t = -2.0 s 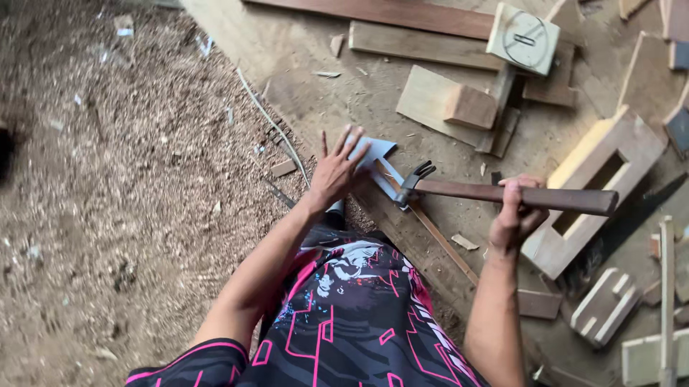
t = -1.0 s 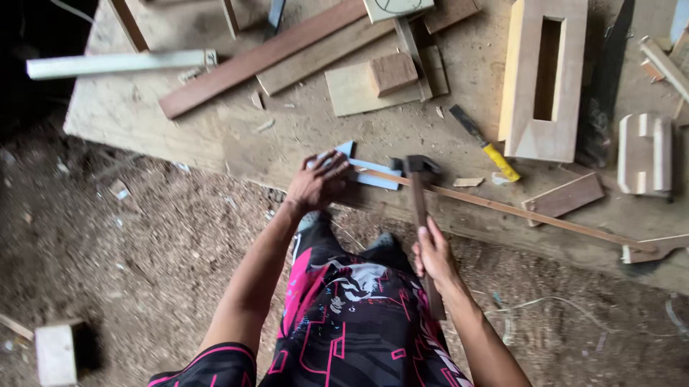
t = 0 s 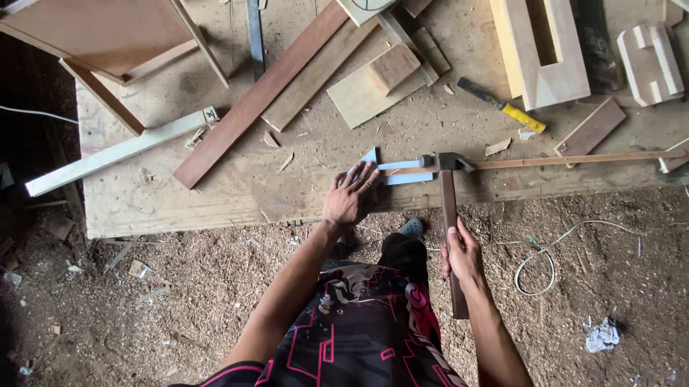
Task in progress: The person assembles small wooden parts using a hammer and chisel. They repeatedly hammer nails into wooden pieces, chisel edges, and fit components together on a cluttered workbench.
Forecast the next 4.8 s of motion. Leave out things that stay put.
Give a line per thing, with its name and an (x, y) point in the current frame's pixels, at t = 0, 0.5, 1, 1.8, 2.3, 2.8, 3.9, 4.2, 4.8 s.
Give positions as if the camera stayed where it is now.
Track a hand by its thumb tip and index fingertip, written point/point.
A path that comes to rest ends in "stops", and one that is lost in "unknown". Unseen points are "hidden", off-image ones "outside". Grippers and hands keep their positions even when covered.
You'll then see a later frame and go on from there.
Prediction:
claw hammer with dark wooden handle: (451, 220) (438, 218) (450, 215) (458, 228) (465, 252) (448, 241) (450, 228) (441, 228) (436, 229)
long thin wooden strip: (538, 161) (530, 161) (531, 192) (519, 222) (521, 179) (527, 188) (517, 151) (510, 154) (508, 160)
light blue arrow-shaped cutout: (385, 171) (377, 168) (383, 173) (381, 173) (380, 177) (383, 190) (378, 184) (373, 182) (367, 185)
left hand: (376, 195)/(377, 166) (375, 196)/(375, 167) (374, 192)/(375, 165) (377, 190)/(371, 162) (378, 194)/(370, 172) (373, 200)/(368, 182) (374, 185)/(360, 153) (371, 182)/(350, 145) (365, 182)/(345, 145)
right hand: (451, 231)/(457, 212) (442, 234)/(446, 216) (451, 228)/(454, 209) (458, 240)/(464, 219) (463, 263)/(473, 245) (448, 253)/(456, 234) (449, 237)/(453, 218) (440, 242)/(445, 223) (433, 238)/(439, 220)

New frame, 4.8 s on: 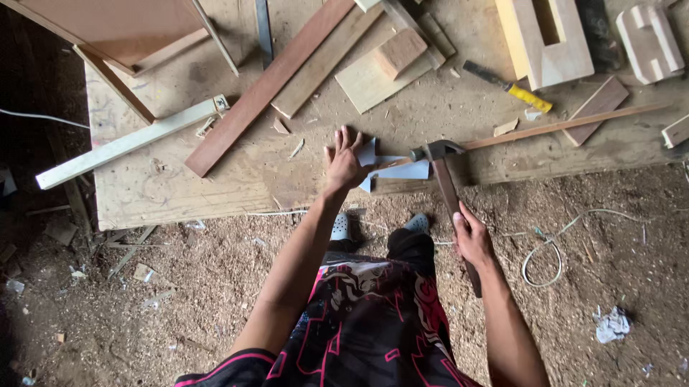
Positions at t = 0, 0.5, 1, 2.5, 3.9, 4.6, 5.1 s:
claw hammer with dark wooden handle: (453, 206) (443, 209) (447, 211) (435, 218) (504, 127) (480, 109) (420, 146)
long thin wooden strip: (522, 133) (520, 138) (530, 140) (522, 169) (527, 142) (514, 79) (475, 53)
light blue arrow-shaped cutout: (382, 167) (379, 163) (381, 162) (372, 166) (377, 100) (362, 179) (371, 179)
left hand: (381, 163)/(359, 128) (377, 165)/(359, 128) (376, 164)/(358, 130) (371, 165)/(356, 131) (392, 114)/(383, 127) (429, 146)/(430, 130) (420, 151)/(416, 136)
right hand: (452, 215)/(455, 198) (445, 220)/(446, 203) (448, 219)/(455, 201) (434, 223)/(437, 207) (510, 138)/(512, 138) (491, 124)/(493, 120) (449, 154)/(433, 145)

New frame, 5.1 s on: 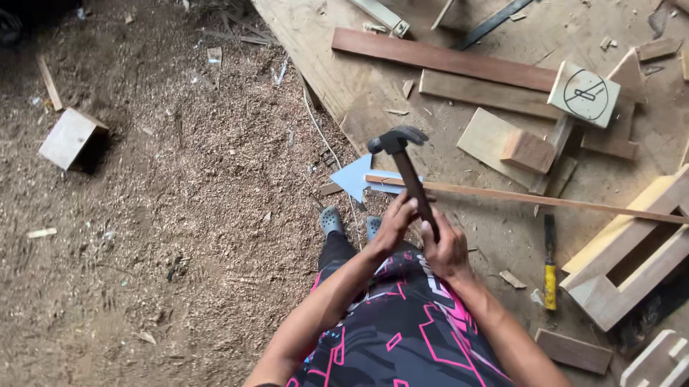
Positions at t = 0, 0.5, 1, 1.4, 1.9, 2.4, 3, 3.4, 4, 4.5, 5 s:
claw hammer with dark wooden handle: (419, 198) (344, 227) (324, 243) (327, 245) (332, 241) (327, 236) (313, 241) (310, 239) (315, 252) (337, 225) (475, 209)
long thin wooden strip: (522, 198) (495, 195) (477, 196) (506, 192) (507, 198) (485, 192) (466, 197) (462, 194) (488, 196) (491, 210) (520, 221)
light blue arrow-shaped cutout: (368, 178) (352, 176) (325, 179) (352, 168) (355, 173) (330, 179) (319, 182) (313, 182) hidden hidden hidden
left hand: (415, 205)/(425, 197) (330, 194)/(349, 204) (316, 208)/(332, 225) (323, 211)/(335, 228) (328, 209)/(339, 224) (327, 212)/(337, 224) (307, 220)/(319, 233) (306, 220)/(317, 233) (306, 231)/(322, 245) (329, 200)/(343, 214) (464, 192)/(465, 187)
right hand: (425, 225)/(426, 210) (420, 182)/(420, 157) (390, 189)/(385, 166) (415, 179)/(408, 157) (418, 183)/(411, 160) (397, 188)/(391, 165) (383, 190)/(378, 164) (378, 188)/(370, 164) (379, 183)/(371, 161) (394, 198)/(398, 183) (448, 239)/(449, 250)

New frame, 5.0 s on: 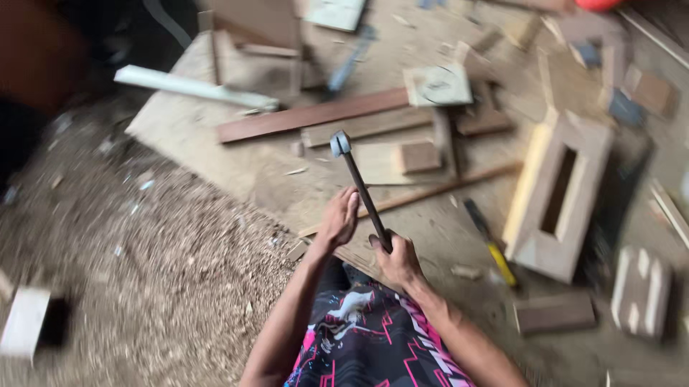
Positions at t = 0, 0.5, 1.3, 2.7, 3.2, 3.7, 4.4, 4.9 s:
claw hammer with dark wooden handle: (369, 204) (505, 286) (586, 323) (607, 308) stops
yellow-handled chisel: (490, 243) (490, 243) (490, 243) (513, 246) (557, 273) (566, 290) (527, 268) (530, 271)
long thin wooden strip: (415, 197) (492, 218) (530, 183) (413, 193) (421, 193) (400, 232) stops
left hand: (357, 195)/(361, 189) (409, 250)/(408, 238) (517, 218)/(522, 203) (437, 230)/(426, 232) (469, 261)/(475, 255) (467, 262)/(477, 256) (473, 263)/(477, 256) (475, 264)/(477, 257)
right hand: (372, 239)/(381, 248) (481, 308)/(475, 325) (574, 333)/(574, 348) (561, 271)/(566, 268) (620, 284)/(620, 280) (637, 288)/(627, 286) (584, 254)/(566, 269) (579, 254)/(561, 267)

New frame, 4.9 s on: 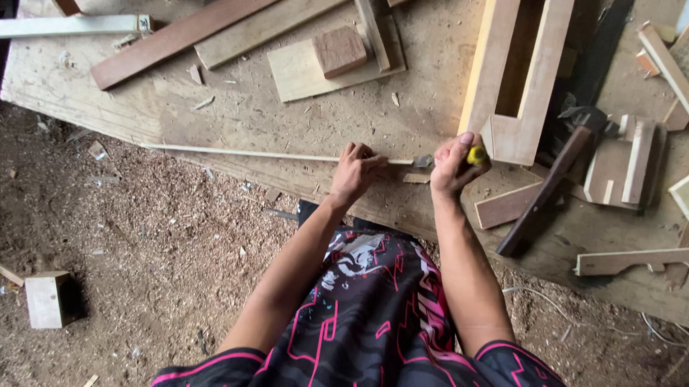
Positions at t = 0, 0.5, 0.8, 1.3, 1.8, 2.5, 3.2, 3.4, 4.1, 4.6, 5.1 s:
claw hammer with dark wooden handle: (551, 181) (551, 181) (551, 181) (551, 181) (551, 181) (551, 181) (551, 181) (551, 181) (551, 181) (552, 180) (585, 173)
yellow-handled chisel: (452, 158) (448, 156) (449, 158) (446, 160) (430, 161) (437, 168) (432, 165) (430, 166) (434, 157) stops
long thin wooden strip: (280, 155) (275, 153) (277, 153) (273, 154) (265, 161) (268, 157) (268, 152) (268, 152) (263, 171) stops
left hand: (381, 166)/(385, 157) (380, 164)/(385, 157) (381, 165)/(384, 156) (380, 166)/(384, 157) (383, 165)/(384, 147) (373, 163)/(386, 153) (378, 161)/(385, 150) (378, 161)/(385, 150) (449, 176)/(455, 146) (438, 168)/(449, 143) (439, 170)/(449, 148)
right hand: (462, 133)/(451, 154) (466, 137)/(454, 155) (466, 139)/(452, 156) (464, 141)/(451, 158) (423, 145)/(429, 148) (437, 155)/(446, 161) (427, 154)/(436, 161) (426, 155)/(437, 161) (476, 167)/(488, 163) (539, 180)/(573, 172) (585, 174)/(584, 183)

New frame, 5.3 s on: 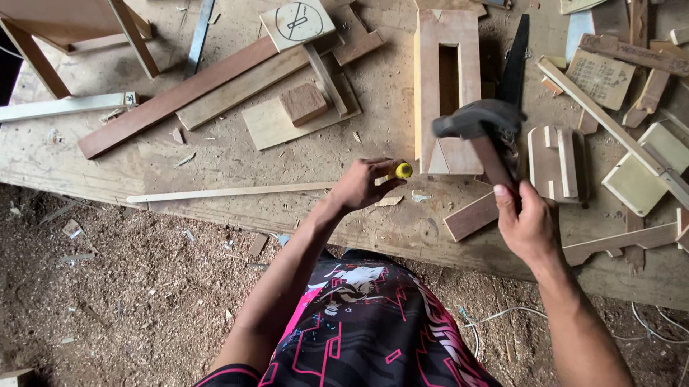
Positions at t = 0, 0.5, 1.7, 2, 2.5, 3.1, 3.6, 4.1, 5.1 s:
claw hammer with dark wooden handle: (508, 193) (501, 213) (488, 218) (552, 210) (480, 217) (473, 224) (456, 236) (452, 217) (412, 211)
yellow-handled chisel: (397, 172) (399, 172) (400, 174) (397, 174) (390, 164) (360, 144) (377, 150) stops
long thin wooden strip: (258, 189) (258, 189) (258, 189) (258, 189) (258, 189) (258, 189) (258, 189) (236, 200) (122, 181)
left hand: (400, 183)/(405, 163) (400, 183)/(404, 166) (400, 185)/(403, 171) (399, 184)/(402, 166) (391, 175)/(395, 156) (322, 139)/(336, 147) (335, 195)/(339, 186) (342, 205)/(348, 196) (233, 191)/(231, 188)
right hand: (498, 188)/(505, 202) (495, 219)/(500, 224) (483, 224)/(489, 234) (545, 224)/(540, 227) (477, 223)/(488, 236) (470, 224)/(465, 236) (449, 232)/(456, 247) (409, 211)/(422, 194) (321, 193)/(334, 190)

